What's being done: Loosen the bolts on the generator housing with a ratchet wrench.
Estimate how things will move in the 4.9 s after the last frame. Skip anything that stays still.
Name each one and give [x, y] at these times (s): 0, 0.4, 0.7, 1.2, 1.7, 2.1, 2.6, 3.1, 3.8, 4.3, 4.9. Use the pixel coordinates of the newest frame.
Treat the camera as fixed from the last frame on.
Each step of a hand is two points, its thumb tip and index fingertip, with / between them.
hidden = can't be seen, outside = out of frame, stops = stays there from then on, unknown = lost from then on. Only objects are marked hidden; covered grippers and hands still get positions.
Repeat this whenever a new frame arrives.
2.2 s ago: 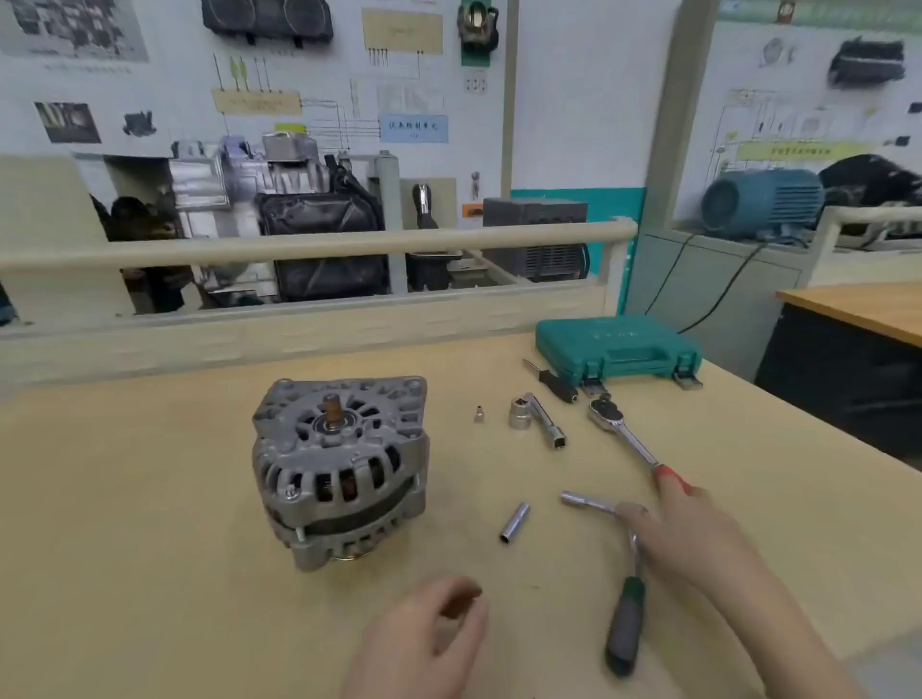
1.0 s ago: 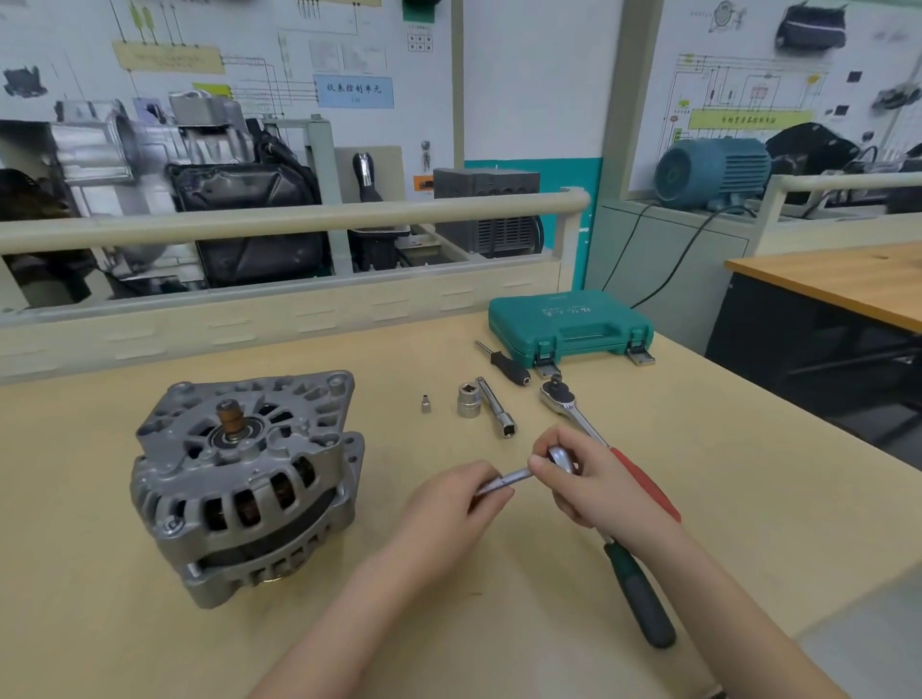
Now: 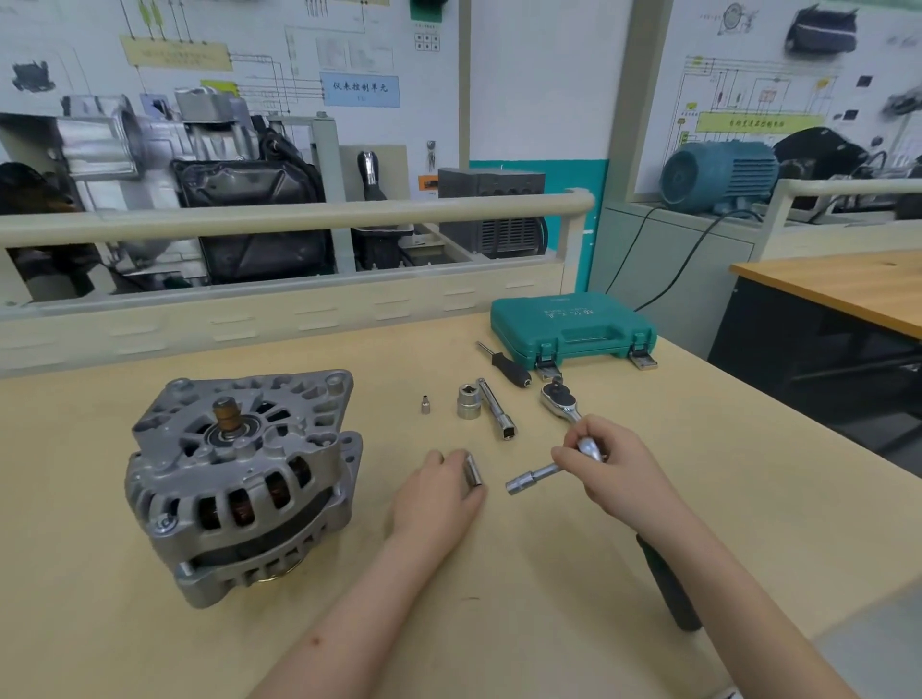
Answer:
ratchet wrench with green and black handle: [637, 530] [636, 529] [634, 525] [467, 431] [346, 350] [282, 386] [255, 382] [273, 367] [220, 380] [207, 391] [185, 380]
gray metal generator (alternator): [242, 476] [242, 476] [242, 476] [242, 476] [248, 474] [241, 477] [221, 477] [235, 474] [226, 485] [215, 488] [217, 488]
slim silver deep socket: [473, 470] [476, 449] stops
left hand: [482, 471]/[465, 450] [484, 444]/[472, 424] [479, 477]/[465, 439] [91, 452]/[96, 426] [162, 426]/[224, 433] [168, 417]/[218, 430] [282, 482]/[284, 466] [287, 471]/[284, 473] [261, 490]/[280, 467] [273, 516]/[264, 435] [259, 511]/[264, 450]
right hand: [547, 448]/[561, 456] [547, 446]/[558, 455] [543, 442]/[551, 451] [387, 373]/[413, 394] [309, 355]/[335, 366] [249, 403]/[283, 406] [205, 415]/[248, 411] [241, 408]/[216, 390] [188, 427]/[163, 416] [169, 443]/[228, 425] [220, 448]/[178, 400]

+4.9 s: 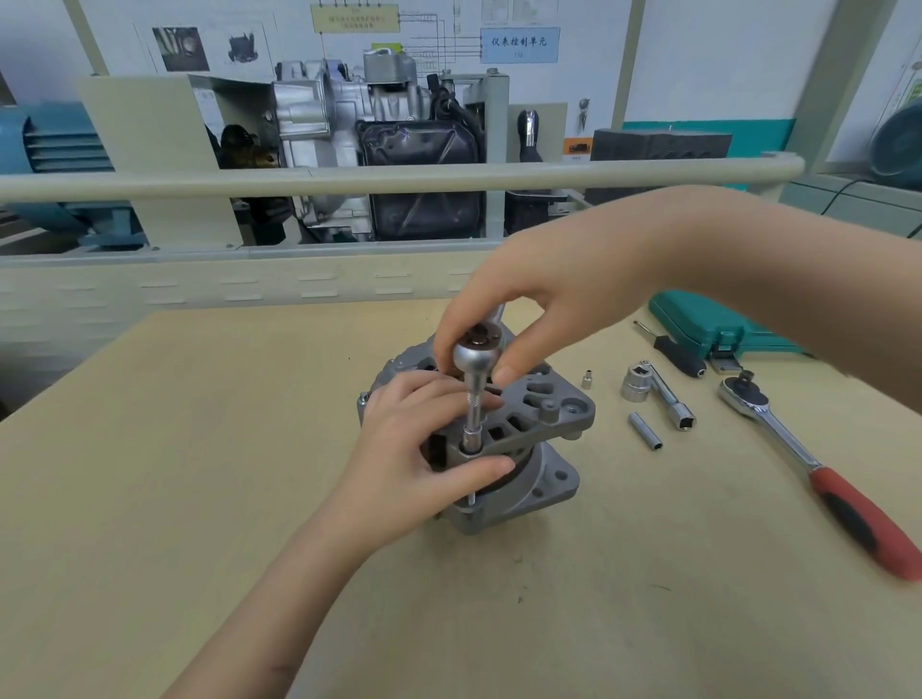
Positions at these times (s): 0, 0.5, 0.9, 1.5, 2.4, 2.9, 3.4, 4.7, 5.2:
ratchet wrench with green and black handle: [490, 324] [496, 328] [506, 318] [619, 380] [495, 310] [437, 331] [503, 336] [566, 390] [453, 327]
left hand: [518, 458]/[515, 402] [501, 417]/[509, 445] [512, 451]/[508, 400] [501, 440]/[502, 424] [509, 458]/[480, 379] [435, 428]/[445, 427] [462, 443]/[464, 426] [450, 441]/[452, 440] [462, 435]/[462, 430]
right hand: [484, 393]/[478, 342] [462, 379]/[472, 330] [463, 365]/[421, 338] [449, 381]/[478, 364] [382, 354]/[421, 372] [388, 363]/[362, 354] [397, 373]/[428, 353] [411, 381]/[429, 359] [410, 371]/[394, 346]

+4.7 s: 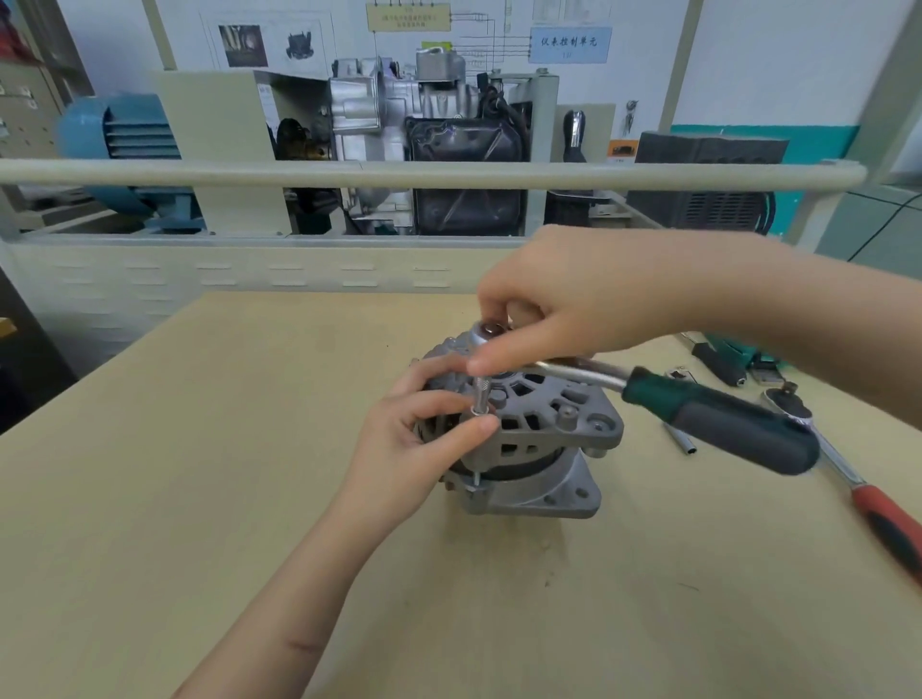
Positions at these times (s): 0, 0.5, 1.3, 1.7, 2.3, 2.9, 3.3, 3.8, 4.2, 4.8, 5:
ratchet wrench with green and black handle: [612, 378] [504, 314] [605, 343] [511, 316] [509, 311] [513, 311] [511, 319] [592, 334] [566, 322] [586, 326] [588, 330]
left hand: [492, 422]/[493, 423] [506, 416]/[506, 412] [510, 419]/[491, 422] [511, 416]/[504, 410] [497, 416]/[493, 416] [496, 418]/[497, 413] [497, 416]/[493, 415] [496, 411]/[491, 412] [494, 414]/[495, 414] [491, 416]/[495, 413] [502, 412]/[496, 410]
right hand: [468, 358]/[479, 343] [463, 352]/[446, 330] [472, 364]/[482, 342] [464, 360]/[448, 338] [472, 352]/[437, 340] [470, 356]/[449, 335] [458, 351]/[454, 337] [457, 355]/[478, 333] [454, 347]/[473, 332] stops

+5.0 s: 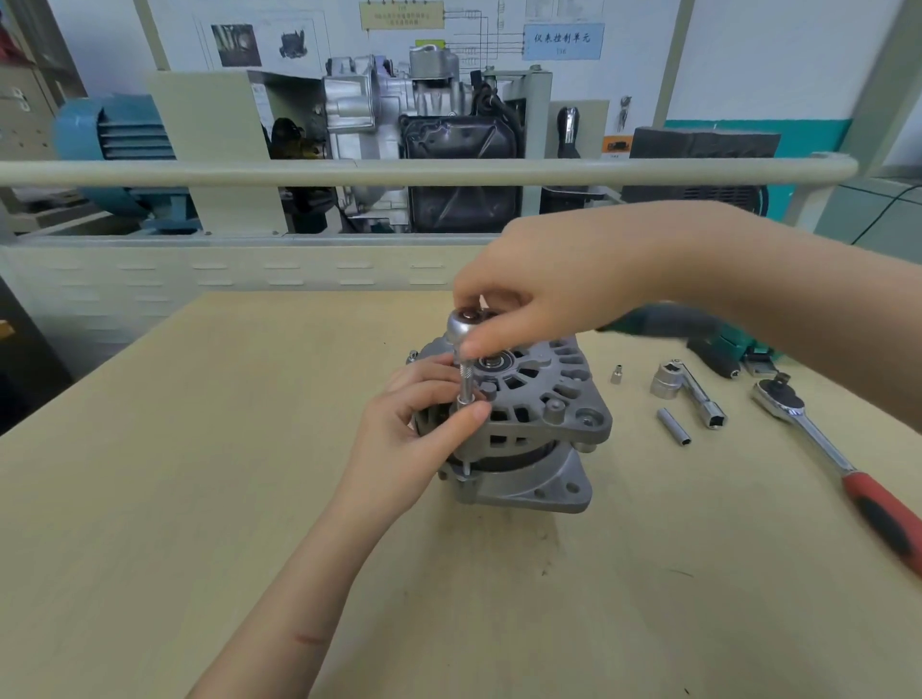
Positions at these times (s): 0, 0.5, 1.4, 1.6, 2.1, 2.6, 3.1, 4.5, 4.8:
ratchet wrench with green and black handle: [579, 321] [592, 331] [505, 305] [592, 339] [584, 323] [494, 303] [490, 302] [588, 332] [490, 299]
left hand: [497, 404]/[491, 402] [497, 401]/[490, 407] [480, 401]/[496, 395] [481, 399]/[489, 398] [475, 398]/[480, 402] [484, 398]/[480, 401] [475, 398]/[482, 396] [480, 404]/[478, 406] [472, 409]/[478, 399]
right hand: [443, 342]/[471, 328] [450, 352]/[488, 331] [458, 342]/[441, 323] [438, 336]/[489, 317] [431, 338]/[482, 317] [442, 341]/[445, 320] [436, 340]/[432, 322] [431, 341]/[483, 318] [457, 337]/[432, 323]

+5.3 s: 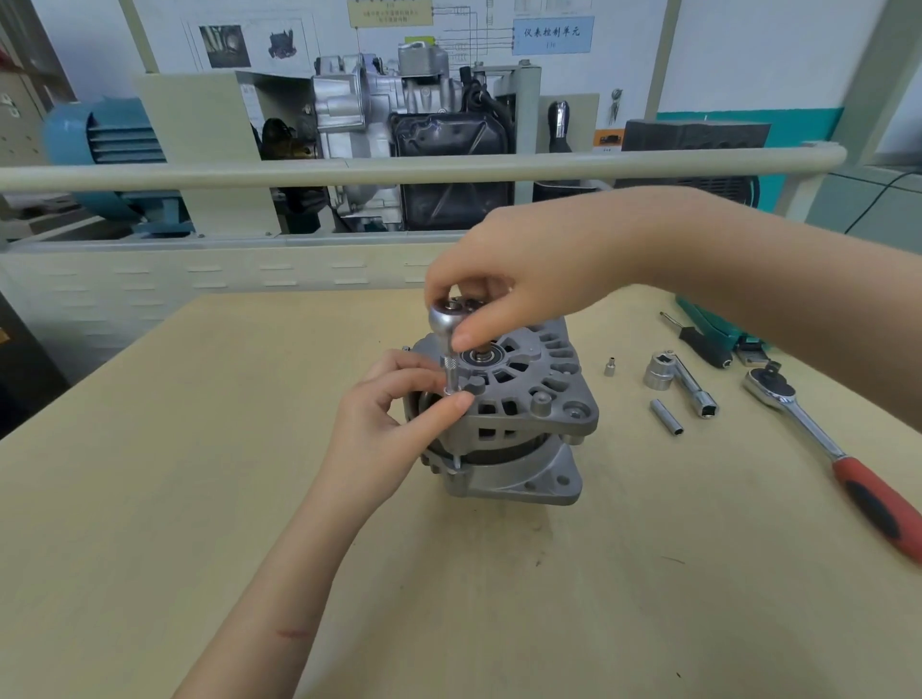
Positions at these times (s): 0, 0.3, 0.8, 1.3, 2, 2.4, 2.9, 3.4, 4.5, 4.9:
ratchet wrench with green and black handle: [483, 303] [563, 308] [481, 291] [480, 290] [567, 314] [476, 291] [479, 291] [474, 288] [466, 286] [474, 294]
right hand: [434, 338]/[438, 317] [420, 335]/[472, 309] [428, 331]/[427, 311] [431, 325]/[418, 310] [417, 331]/[461, 310] [426, 329]/[413, 310] [421, 328]/[414, 308] [433, 330]/[406, 309] [423, 328]/[407, 308] [424, 325]/[426, 304]

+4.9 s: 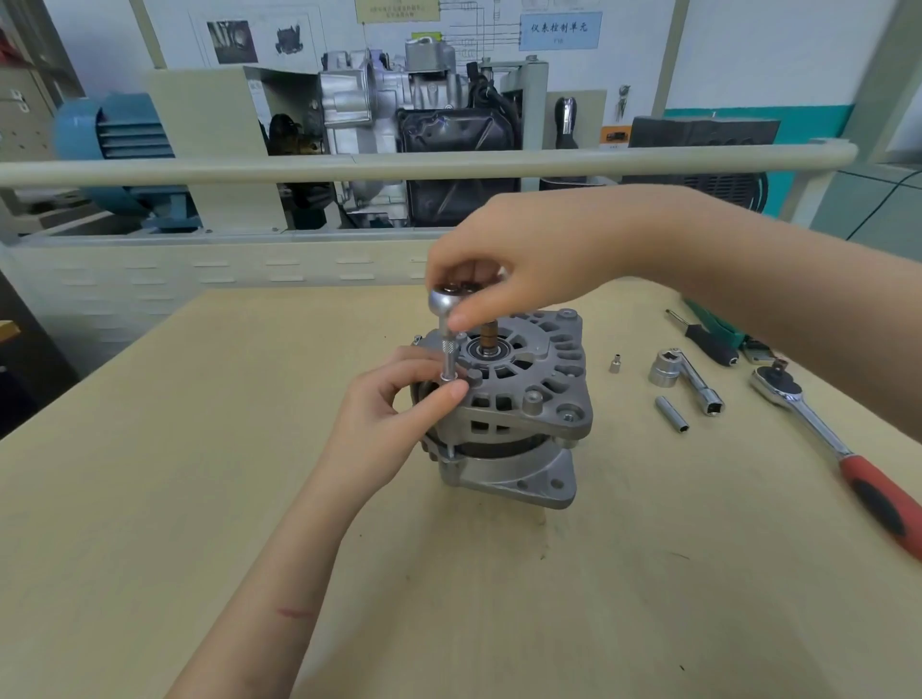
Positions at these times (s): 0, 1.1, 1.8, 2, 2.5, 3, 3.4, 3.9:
ratchet wrench with green and black handle: [483, 288] [483, 282] [524, 291] [548, 295] [481, 277] [479, 276] [484, 285] [505, 286]
left hand: [470, 387]/[474, 382] [462, 382]/[468, 388] [476, 379]/[458, 386] [469, 374]/[451, 388] [452, 380]/[460, 377] [463, 377]/[457, 378] [460, 376]/[447, 386] [472, 380]/[451, 383]
right hand: [433, 318]/[435, 298] [432, 319]/[425, 301] [417, 318]/[441, 297] [415, 320]/[431, 303] [438, 308]/[409, 303] [438, 308]/[416, 301] [438, 315]/[424, 298] [433, 311]/[423, 296]

